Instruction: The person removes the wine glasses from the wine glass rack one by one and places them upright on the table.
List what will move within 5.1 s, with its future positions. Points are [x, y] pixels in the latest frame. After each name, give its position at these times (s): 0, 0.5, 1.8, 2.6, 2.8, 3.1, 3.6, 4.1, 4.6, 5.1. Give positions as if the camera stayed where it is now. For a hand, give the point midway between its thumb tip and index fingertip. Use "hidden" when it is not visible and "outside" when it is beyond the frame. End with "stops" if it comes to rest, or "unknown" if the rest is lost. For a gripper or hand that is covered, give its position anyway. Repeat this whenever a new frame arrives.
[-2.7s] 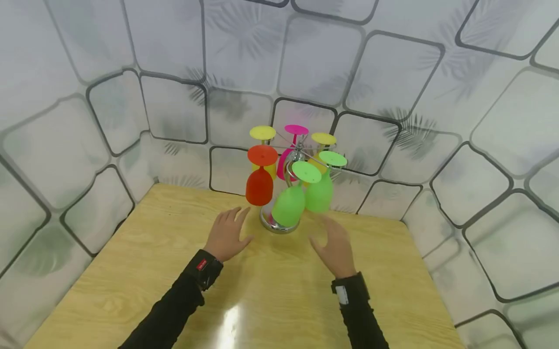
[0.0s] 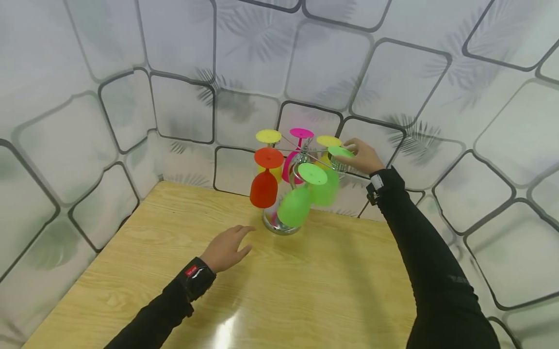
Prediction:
green plastic wine glass: [328, 181] [366, 209] [305, 223] [268, 226] [241, 212] [209, 201] stops
left hand: [254, 238] [262, 244] [273, 235] [268, 220] [241, 208] [208, 196] [207, 196] [210, 198] [274, 237] [287, 256]
right hand: [341, 153] [378, 179] [321, 255] [285, 258] [292, 270] [308, 286] [324, 292] [327, 282] [329, 217] [311, 172]

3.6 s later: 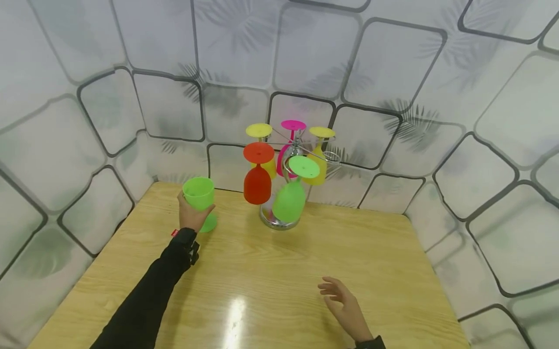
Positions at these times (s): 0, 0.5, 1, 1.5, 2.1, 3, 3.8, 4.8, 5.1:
green plastic wine glass: [292, 195] [292, 195] [292, 195] [290, 198] [288, 197] [279, 187] [315, 222] [281, 244] [287, 258]
left hand: [200, 195] [202, 197] [267, 234] [281, 253] [277, 258] [273, 259] [269, 262] [276, 235] [284, 250]
right hand: [322, 286] [325, 277] [323, 211] [302, 166] [300, 165] [292, 152] [347, 200] [294, 255] [292, 247]

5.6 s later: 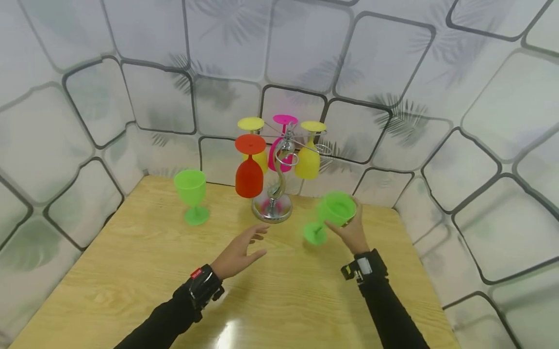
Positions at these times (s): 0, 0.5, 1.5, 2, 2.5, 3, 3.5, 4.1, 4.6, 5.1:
green plastic wine glass: [332, 215] [348, 211] [327, 207] stops
red plastic wine glass: [250, 172] [250, 172] [250, 172] [247, 172] [245, 167] [245, 162] [256, 157] [252, 188] [255, 212] [250, 228]
left hand: [269, 238] [267, 241] [259, 250] [254, 249] stops
right hand: [336, 210] [354, 204] [296, 153] [245, 145] [247, 135] [244, 129] [256, 126] [257, 169] [292, 229] [278, 253]

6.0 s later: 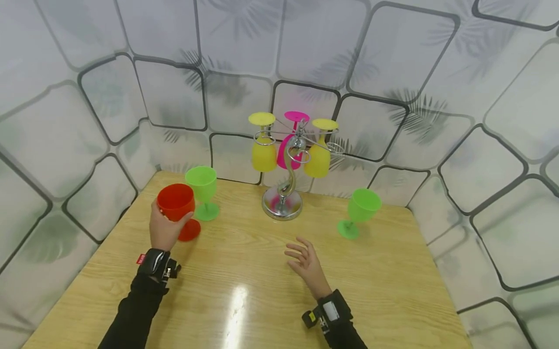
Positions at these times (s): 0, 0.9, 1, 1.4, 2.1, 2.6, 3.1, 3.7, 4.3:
left hand: [179, 203] [189, 195] [210, 199] [274, 240] [276, 262] [271, 261] stops
right hand: [292, 248] [296, 253] [296, 253] [300, 248] [326, 123] [320, 123] [332, 120] [315, 116] [332, 120]

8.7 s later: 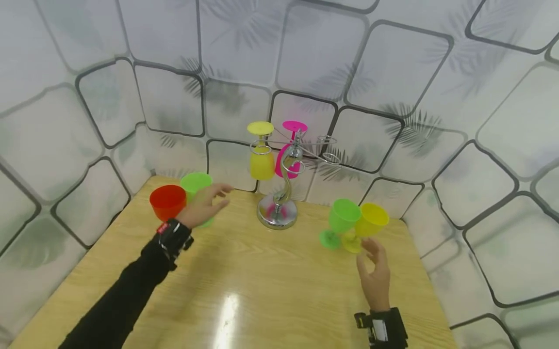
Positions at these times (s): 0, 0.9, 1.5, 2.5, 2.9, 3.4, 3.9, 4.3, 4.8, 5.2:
yellow plastic wine glass: [262, 157] [264, 158] [263, 157] [263, 155] [264, 154] [266, 155] [270, 158] [269, 159] [257, 159] [239, 165]
left hand: [233, 194] [265, 125] [268, 121] [270, 118] [271, 116] [276, 117] [282, 121] [279, 121] [266, 119] [248, 128]
right hand: [362, 244] [314, 287] [287, 282] [259, 275] [259, 274] [261, 275] [262, 275] [259, 277] stops

